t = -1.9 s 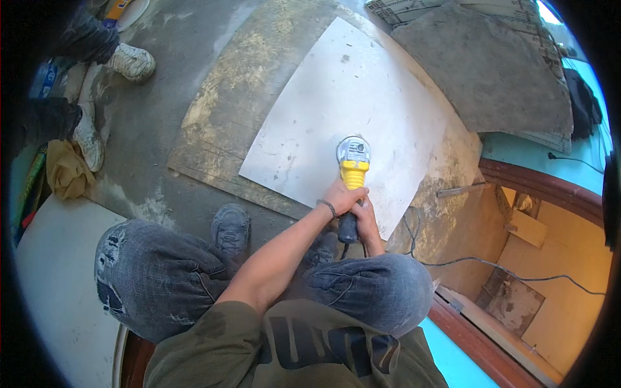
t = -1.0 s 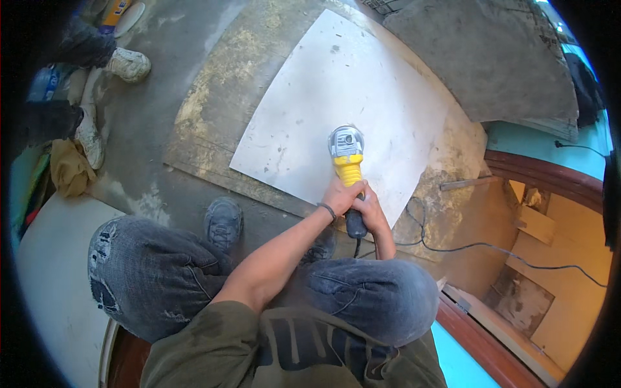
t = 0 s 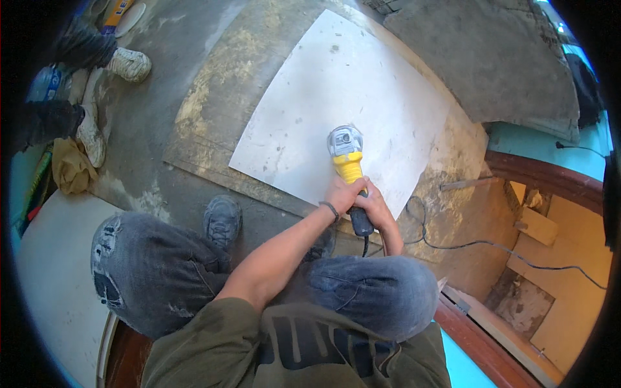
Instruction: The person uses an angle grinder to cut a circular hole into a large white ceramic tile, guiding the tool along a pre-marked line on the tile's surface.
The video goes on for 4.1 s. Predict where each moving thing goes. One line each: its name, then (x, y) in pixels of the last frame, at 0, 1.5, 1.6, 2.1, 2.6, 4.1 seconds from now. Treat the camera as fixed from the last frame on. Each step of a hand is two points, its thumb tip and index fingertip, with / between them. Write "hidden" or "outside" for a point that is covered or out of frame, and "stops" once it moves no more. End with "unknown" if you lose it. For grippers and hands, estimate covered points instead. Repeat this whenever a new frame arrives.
right hand: (350, 199)/(352, 182) (349, 189)/(348, 176) (347, 189)/(349, 174) (339, 185)/(343, 173) (345, 189)/(348, 176) (351, 189)/(348, 179)

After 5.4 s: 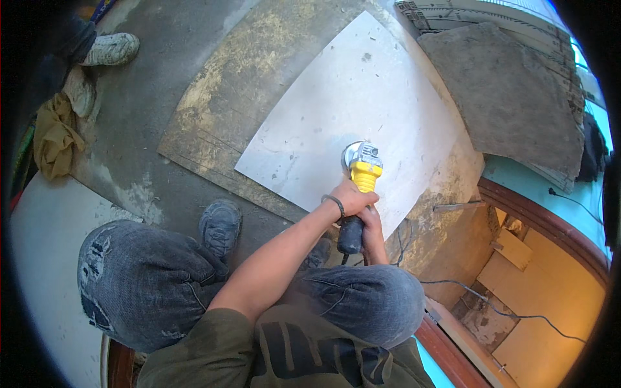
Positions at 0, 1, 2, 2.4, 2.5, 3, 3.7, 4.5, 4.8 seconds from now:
yellow corded angle grinder: (363, 180) (373, 185) (373, 178) (376, 177) (375, 176) (376, 176) (420, 210) (489, 248) (480, 227)
left hand: (374, 197)/(365, 196) (385, 200)/(368, 198) (391, 194)/(373, 192) (394, 192)/(377, 191) (394, 192)/(376, 190) (395, 191)/(377, 191) (423, 229)/(409, 209) (493, 284)/(488, 270) (480, 260)/(473, 250)
right hand: (357, 206)/(354, 194) (367, 208)/(359, 200) (374, 198)/(357, 201) (377, 196)/(360, 199) (377, 196)/(359, 199) (377, 194)/(359, 199) (403, 235)/(409, 220) (476, 276)/(482, 257) (477, 242)/(469, 244)

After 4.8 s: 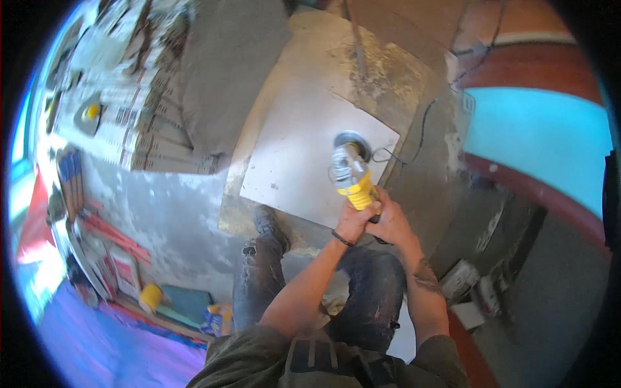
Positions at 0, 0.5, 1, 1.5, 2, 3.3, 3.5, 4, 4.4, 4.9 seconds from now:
yellow corded angle grinder: (359, 189) (311, 175) (313, 176) (341, 188) (310, 172) (333, 185) (338, 194) (354, 200) stops
left hand: (376, 207)/(374, 194) (316, 186)/(317, 174) (320, 187)/(321, 177) (349, 200)/(348, 192) (322, 181)/(320, 172) (340, 196)/(339, 189) (347, 205)/(347, 199) (361, 211)/(357, 201) (361, 210)/(360, 204) (360, 210)/(360, 205)
right hand: (361, 224)/(372, 187) (358, 210)/(365, 208) (369, 217)/(373, 213) (343, 209)/(349, 193) (418, 177)/(439, 176) (426, 230)/(440, 237) (344, 228)/(362, 212) (344, 214)/(358, 200) stops

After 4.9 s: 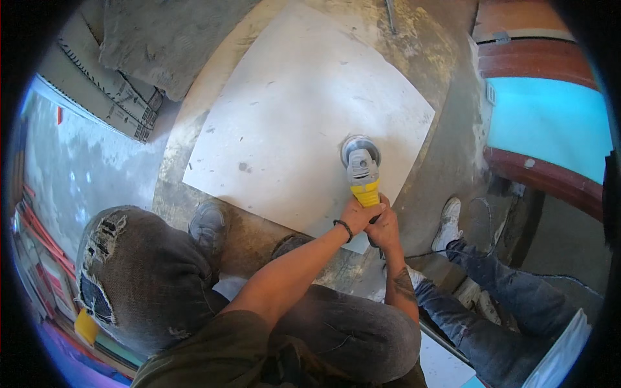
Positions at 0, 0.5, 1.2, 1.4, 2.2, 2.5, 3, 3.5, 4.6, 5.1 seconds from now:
yellow corded angle grinder: (366, 191) (366, 191) (367, 189) (368, 190) (371, 190) (383, 198) (374, 192) (372, 185) (383, 182) (388, 184)
left hand: (383, 206)/(379, 200) (384, 205)/(382, 200) (386, 203)/(385, 197) (387, 204)/(386, 197) (392, 202)/(389, 195) (396, 213)/(393, 204) (395, 210)/(391, 201) (396, 197)/(389, 187) (407, 188)/(401, 180) (409, 191)/(404, 183)
right hand: (356, 218)/(375, 193) (358, 220)/(378, 192) (362, 220)/(382, 191) (363, 221)/(382, 192) (370, 222)/(387, 189) (369, 224)/(389, 200) (371, 224)/(382, 195) (378, 216)/(389, 184) (396, 210)/(398, 177) (393, 213)/(399, 180)

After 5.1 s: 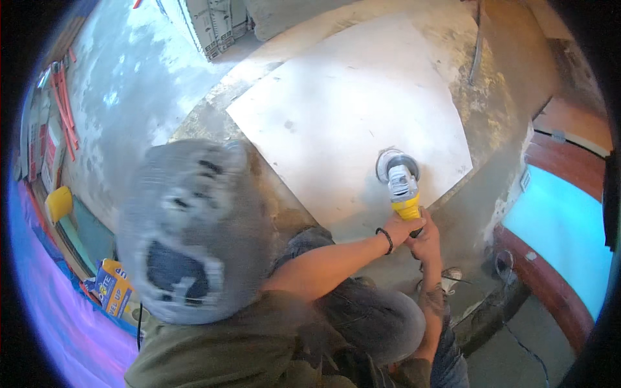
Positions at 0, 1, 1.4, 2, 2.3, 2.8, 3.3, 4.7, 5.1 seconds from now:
yellow corded angle grinder: (406, 205) (392, 204) (393, 200) (389, 197) (388, 197) (384, 197) (389, 197) (394, 202) (389, 199)
left hand: (422, 219)/(420, 211) (403, 223)/(401, 216) (405, 220)/(403, 213) (399, 220)/(399, 211) (398, 220)/(398, 215) (394, 220)/(393, 215) (397, 219)/(397, 215) (402, 223)/(401, 217) (403, 218)/(402, 213)
right hand: (399, 234)/(417, 205) (374, 230)/(401, 211) (375, 227)/(400, 207) (368, 220)/(394, 210) (366, 220)/(392, 210) (360, 221)/(391, 208) (362, 222)/(396, 208) (370, 225)/(399, 208) (375, 226)/(401, 206)

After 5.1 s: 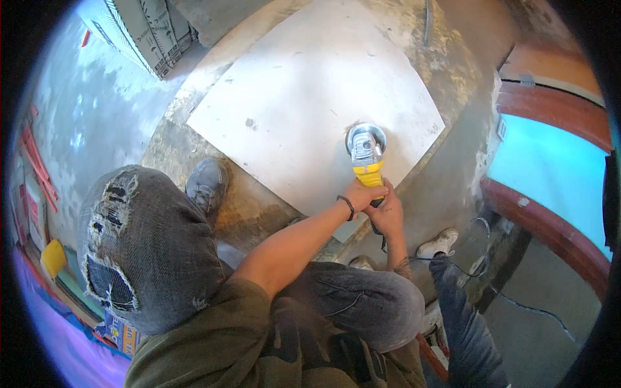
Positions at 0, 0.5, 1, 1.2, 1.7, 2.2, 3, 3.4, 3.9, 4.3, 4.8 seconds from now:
yellow corded angle grinder: (369, 174) (366, 173) (382, 179) (369, 174) (362, 173) (374, 175) (371, 172) (366, 169) (367, 167) (368, 168) (369, 176)
left hand: (386, 190)/(384, 185) (386, 189)/(383, 184) (394, 195)/(391, 186) (386, 193)/(381, 186) (377, 191)/(374, 187) (383, 196)/(376, 190) (380, 191)/(371, 189) (380, 188)/(372, 188) (381, 186)/(371, 186) (382, 185)/(371, 187) (383, 194)/(375, 190)
right hand: (360, 203)/(382, 179) (360, 204)/(381, 180) (366, 206)/(388, 183) (358, 202)/(378, 181) (347, 199)/(372, 182) (354, 202)/(373, 187) (350, 198)/(366, 189) (349, 195)/(366, 187) (351, 194)/(369, 186) (350, 195)/(369, 186) (352, 201)/(373, 187)

